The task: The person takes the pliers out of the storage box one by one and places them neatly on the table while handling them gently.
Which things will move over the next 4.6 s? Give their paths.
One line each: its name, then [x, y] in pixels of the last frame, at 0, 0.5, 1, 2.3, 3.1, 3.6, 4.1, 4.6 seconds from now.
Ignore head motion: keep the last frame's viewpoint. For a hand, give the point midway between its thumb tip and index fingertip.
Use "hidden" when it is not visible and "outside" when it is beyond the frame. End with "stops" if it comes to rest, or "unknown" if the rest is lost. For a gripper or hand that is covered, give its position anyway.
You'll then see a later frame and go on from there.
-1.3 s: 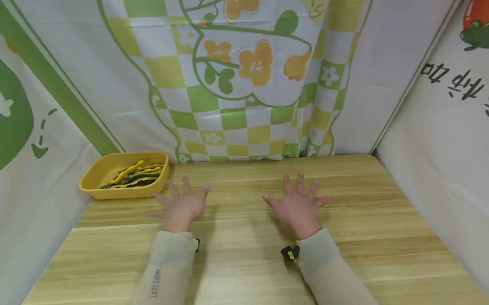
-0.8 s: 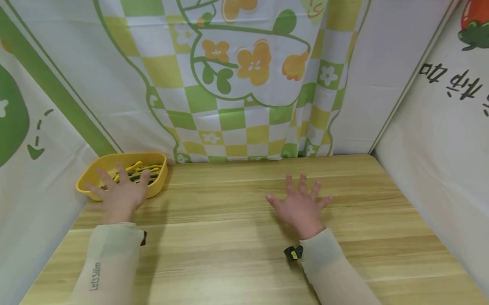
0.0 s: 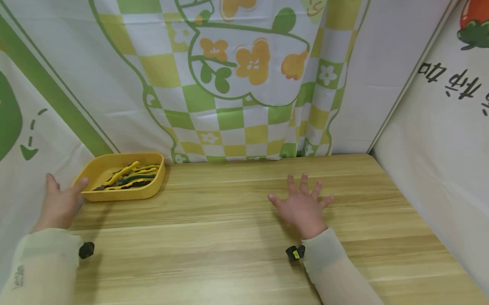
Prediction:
yellow plastic storage box: [120, 176] [119, 176] [120, 176] [144, 180] [165, 186] [167, 186] [173, 188] [185, 190]
yellow and black pliers with dark jaws: [115, 180] [115, 180] [114, 180] [138, 185] [159, 193] [161, 193] [165, 195] [177, 198]
green-handled pliers: [128, 179] [128, 179] [127, 179] [152, 185] [173, 192] [175, 192] [180, 193] [191, 196]
left hand: [62, 175] [70, 179] [83, 182] [107, 185] [129, 190] [133, 187] [139, 189] [149, 191]

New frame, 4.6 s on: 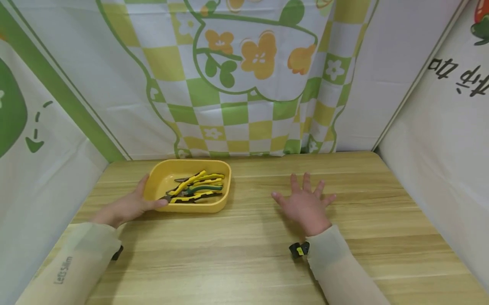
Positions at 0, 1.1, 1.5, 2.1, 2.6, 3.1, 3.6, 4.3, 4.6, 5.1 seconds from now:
yellow plastic storage box: [188, 185] [217, 195] [226, 200] [238, 208] [237, 208] [242, 212] stops
yellow and black pliers with dark jaws: [180, 192] [208, 205] [216, 210] [228, 218] [228, 219] [234, 224] stops
green-handled pliers: [194, 191] [222, 203] [231, 209] [243, 218] [244, 218] [251, 222] stops
left hand: [152, 186] [180, 195] [187, 201] [196, 210] [194, 208] [199, 213] stops
right hand: [276, 181] [283, 180] [285, 180] [289, 179] [293, 180] [292, 179] [294, 164] [258, 185] [250, 194] [246, 198]

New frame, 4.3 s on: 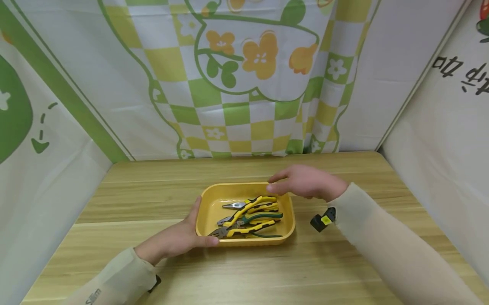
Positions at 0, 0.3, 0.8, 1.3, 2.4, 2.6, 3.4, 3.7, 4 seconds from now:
yellow and black pliers with dark jaws: [237, 224] [237, 224] [237, 224] [237, 224] [239, 226] [240, 226] [243, 219] [244, 207] [251, 192]
right hand: [260, 185] [252, 194] [248, 198] [248, 203] [257, 220] [256, 218] [262, 211] [266, 208] [269, 200]

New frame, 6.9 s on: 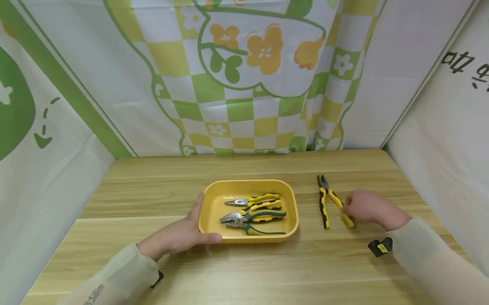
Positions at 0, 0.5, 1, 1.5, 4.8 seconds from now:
yellow and black pliers with dark jaws: [329, 197] [325, 195] [326, 194] [347, 195] [410, 197]
right hand: [335, 211] [313, 198] [320, 207] [341, 208] [389, 191]

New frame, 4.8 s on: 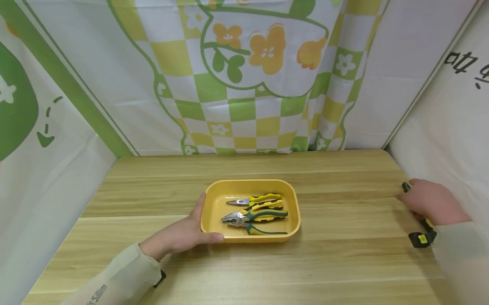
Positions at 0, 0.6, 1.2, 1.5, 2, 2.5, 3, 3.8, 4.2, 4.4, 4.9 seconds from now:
yellow and black pliers with dark jaws: [413, 197] [416, 200] [420, 204] stops
green-handled pliers: [255, 221] [255, 221] [255, 221] [255, 221] [255, 221] [255, 221] [255, 221] [254, 222] [252, 224] [251, 224] [249, 204]
right hand: [391, 192] [340, 169] [292, 169] [276, 183] [267, 198] [270, 207] [271, 211] [268, 212] [265, 215] [264, 214] [260, 203]

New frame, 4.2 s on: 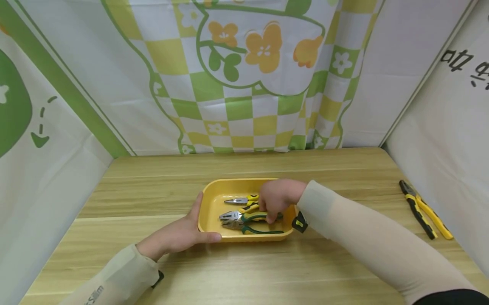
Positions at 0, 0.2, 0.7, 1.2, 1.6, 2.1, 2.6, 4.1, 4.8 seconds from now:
green-handled pliers: [250, 223] [248, 223] [247, 203] [261, 179] [286, 175] [311, 179] [315, 194] [314, 195] [341, 197]
right hand: [263, 214] [261, 213] [258, 202] [278, 190] [294, 189] [315, 194] [322, 207] [307, 203] [334, 212]

